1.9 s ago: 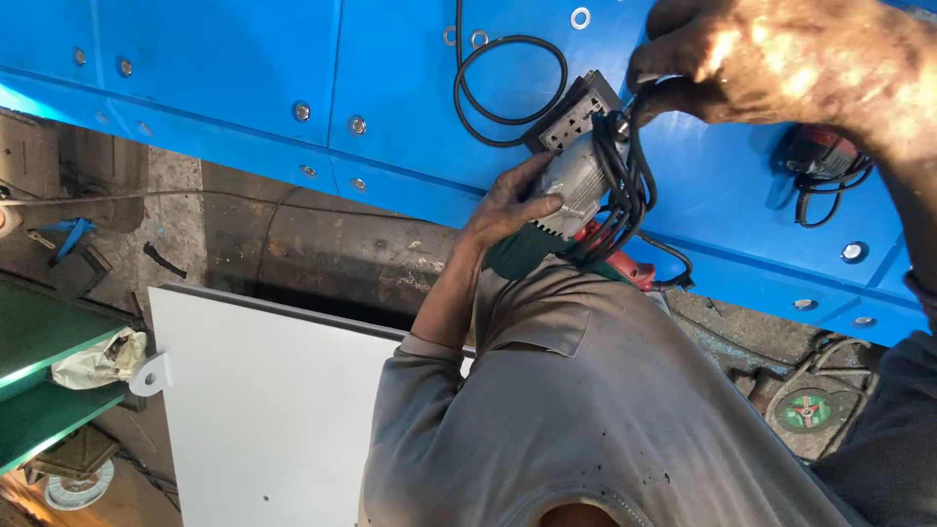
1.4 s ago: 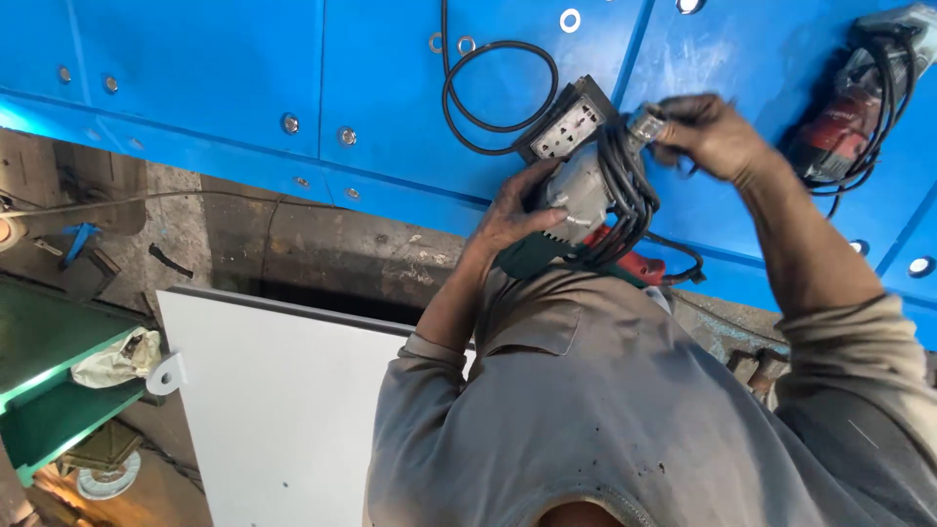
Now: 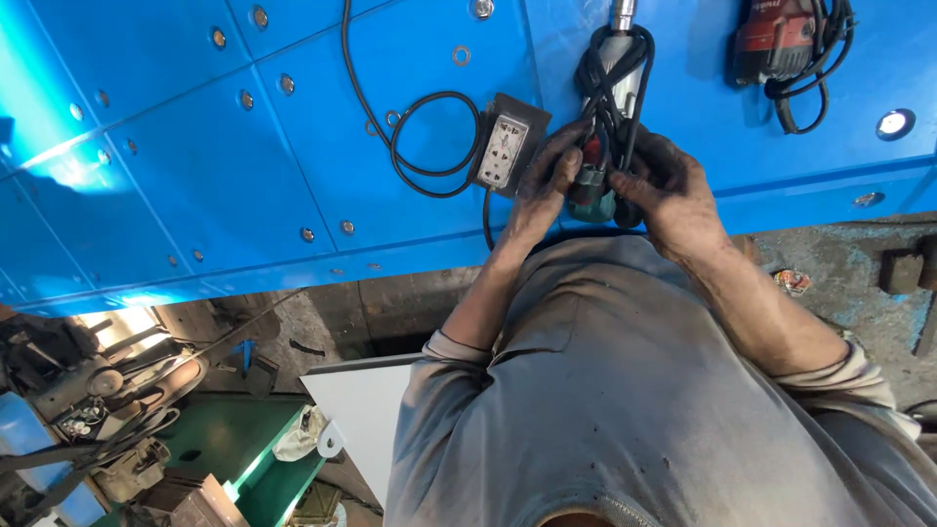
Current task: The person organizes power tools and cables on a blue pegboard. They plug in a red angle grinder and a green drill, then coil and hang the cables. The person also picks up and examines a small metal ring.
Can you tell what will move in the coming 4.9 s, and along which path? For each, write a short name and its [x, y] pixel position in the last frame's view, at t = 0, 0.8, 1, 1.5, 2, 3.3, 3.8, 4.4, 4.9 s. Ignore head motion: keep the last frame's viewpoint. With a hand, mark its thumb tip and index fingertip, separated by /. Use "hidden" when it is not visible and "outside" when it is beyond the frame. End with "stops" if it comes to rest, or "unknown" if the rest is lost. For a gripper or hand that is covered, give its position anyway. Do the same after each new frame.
green and silver drill with wrapped cord: [608, 117] [598, 123] [596, 134] stops
long dark green die grinder with cord: hidden hidden hidden hidden hidden outside outside outside [392, 112]
left hand: [576, 155]/[583, 126] [562, 151]/[568, 130] [507, 150]/[523, 137] [466, 194]/[456, 186] [401, 153]/[389, 150] outside outside [434, 55]/[443, 62] [412, 164]/[445, 166]
right hand: [613, 178]/[620, 129] [626, 112]/[628, 93] [626, 147]/[628, 140] [724, 162]/[729, 151] [726, 167]/[733, 152] [834, 221]/[843, 214] [820, 173]/[837, 162] [772, 174]/[791, 157] [799, 176]/[811, 156]

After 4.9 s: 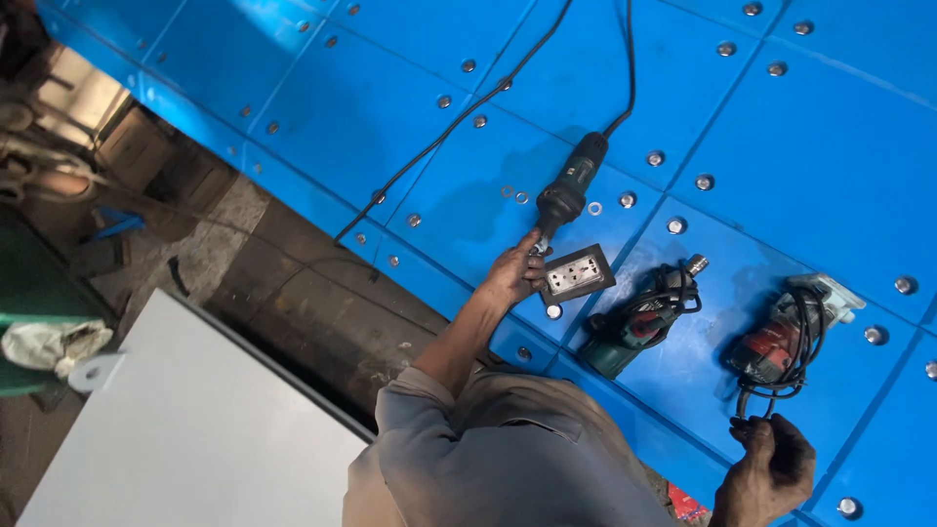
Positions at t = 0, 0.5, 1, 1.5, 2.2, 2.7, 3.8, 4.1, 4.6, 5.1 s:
long dark green die grinder with cord: [567, 193] [505, 292] [407, 364] [261, 481] outside outside [260, 496] outside outside [262, 448]
left hand: [534, 229]/[548, 250] [494, 338]/[505, 353] [373, 447]/[405, 429] [342, 459]/[295, 437] outside outside [301, 493]/[276, 508] [220, 505]/[228, 504] [248, 517]/outside [301, 460]/[256, 470]
right hand: [761, 430]/[770, 426] [596, 402]/[610, 367] [444, 341]/[417, 321] [287, 482]/[228, 460] [352, 373]/[340, 376] [282, 508]/[262, 498] [355, 456]/[355, 455] [374, 484]/[368, 476] [336, 364]/[325, 357] [222, 364]/[225, 356]

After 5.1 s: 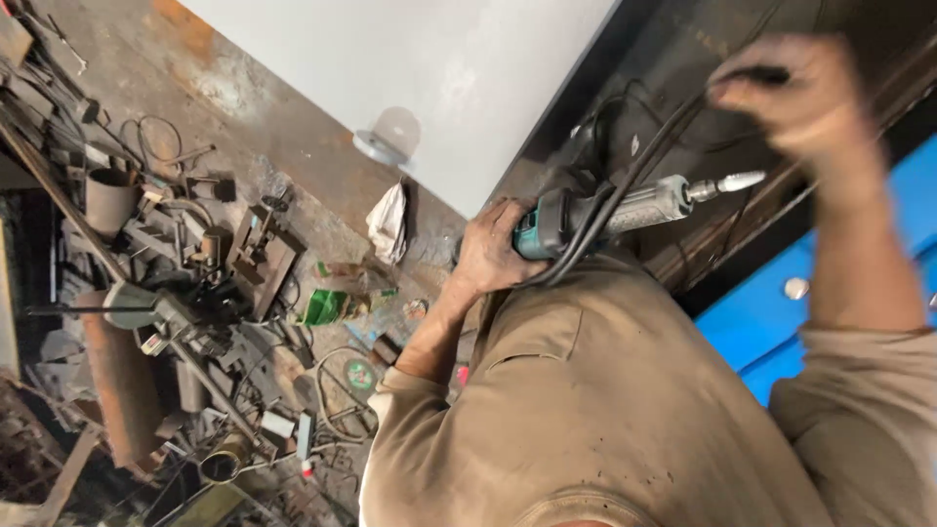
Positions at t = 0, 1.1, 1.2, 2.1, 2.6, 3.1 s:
long dark green die grinder with cord: [564, 222] outside outside outside outside outside
left hand: [542, 255]/[534, 200] outside outside outside outside outside
right hand: [705, 105]/[718, 94] outside outside outside outside outside

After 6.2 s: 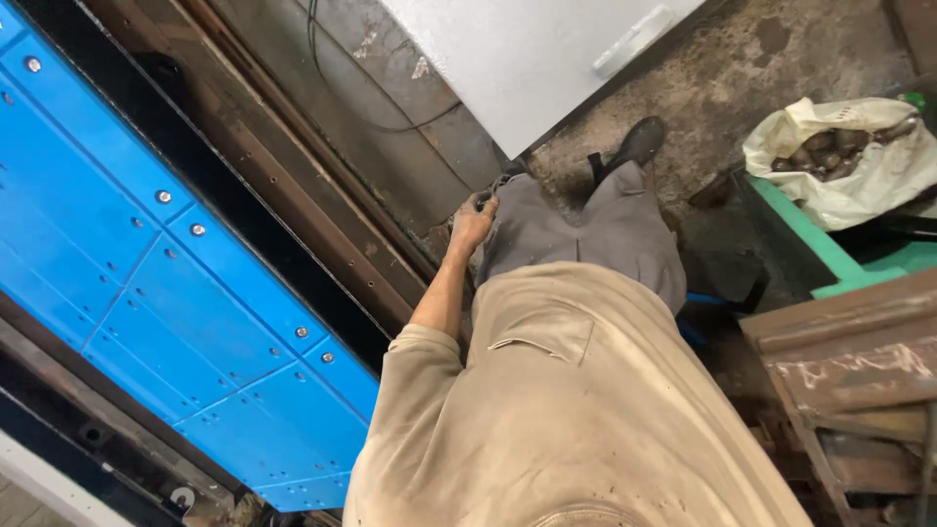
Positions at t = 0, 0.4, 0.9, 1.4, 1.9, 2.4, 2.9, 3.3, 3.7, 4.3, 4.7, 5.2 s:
left hand: [497, 198]/[489, 194] [420, 271]/[417, 271] [437, 327]/[438, 331] [423, 292]/[428, 296] [449, 295]/[451, 296] [471, 280]/[471, 283] [466, 274]/[466, 275] [465, 279]/[466, 277] [364, 267]/[347, 269] [303, 278]/[305, 281] [242, 188]/[241, 187] [126, 71]/[139, 79]

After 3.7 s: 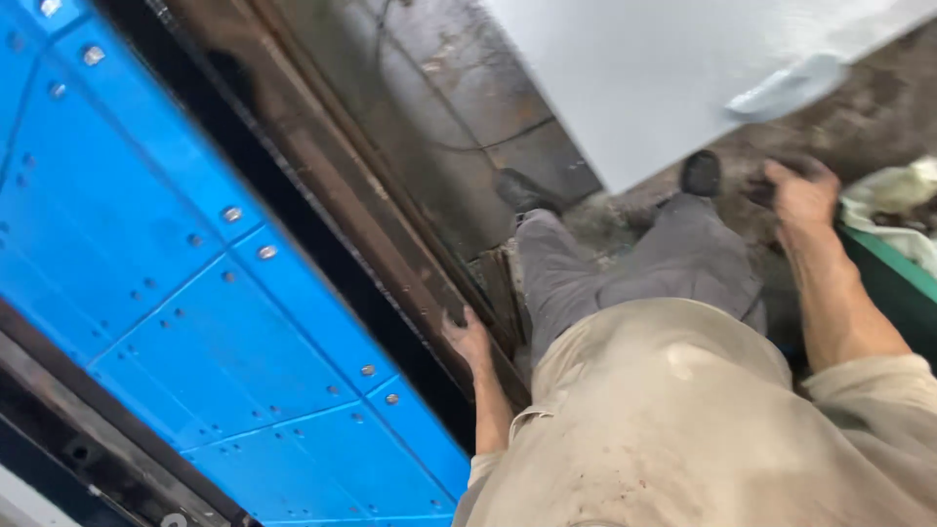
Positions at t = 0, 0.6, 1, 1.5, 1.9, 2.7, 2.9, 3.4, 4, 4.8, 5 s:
left hand: [470, 311]/[446, 312] [393, 318]/[389, 320] [346, 218]/[338, 215] [234, 79]/[240, 88] outside outside outside outside outside outside outside
right hand: [761, 166]/[764, 153] [520, 188]/[531, 178] [549, 100]/[557, 102] outside outside outside outside outside outside outside outside

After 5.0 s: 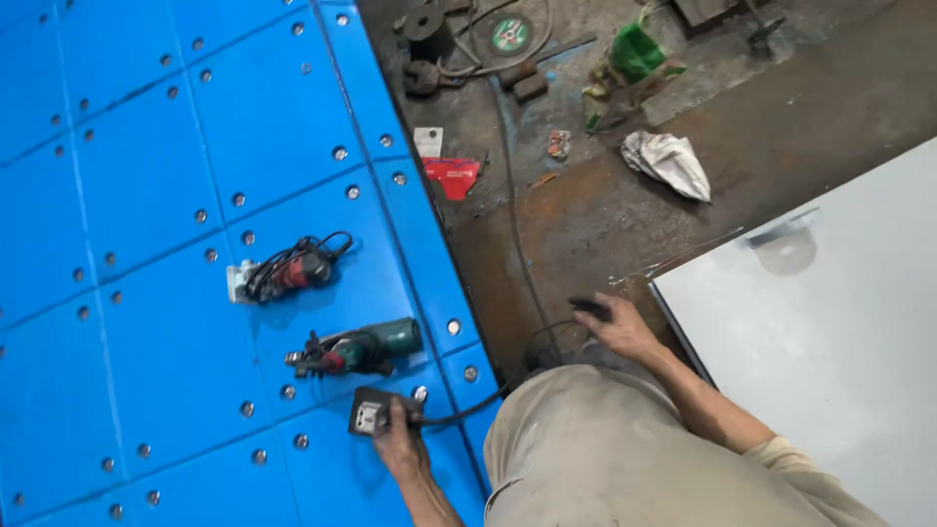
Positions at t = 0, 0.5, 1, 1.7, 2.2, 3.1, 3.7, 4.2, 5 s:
flat silver washer: [404, 417] [606, 356] [677, 411] [677, 412] [678, 411] [681, 410] [674, 410] [668, 404] [665, 406]
left hand: [399, 402]/[396, 395] [604, 350]/[599, 347] [670, 399]/[670, 404] [671, 403]/[674, 412] [677, 404]/[681, 412] [673, 402]/[680, 401] [666, 399]/[673, 402] [663, 393]/[670, 396] [666, 405]/[668, 404]
right hand: [577, 316]/[574, 302] [607, 368]/[611, 360] [662, 436]/[674, 430] [675, 432]/[692, 420] [683, 429]/[692, 422] [679, 425]/[691, 421] [676, 424]/[701, 414] [669, 416]/[688, 408] [664, 422]/[681, 412]

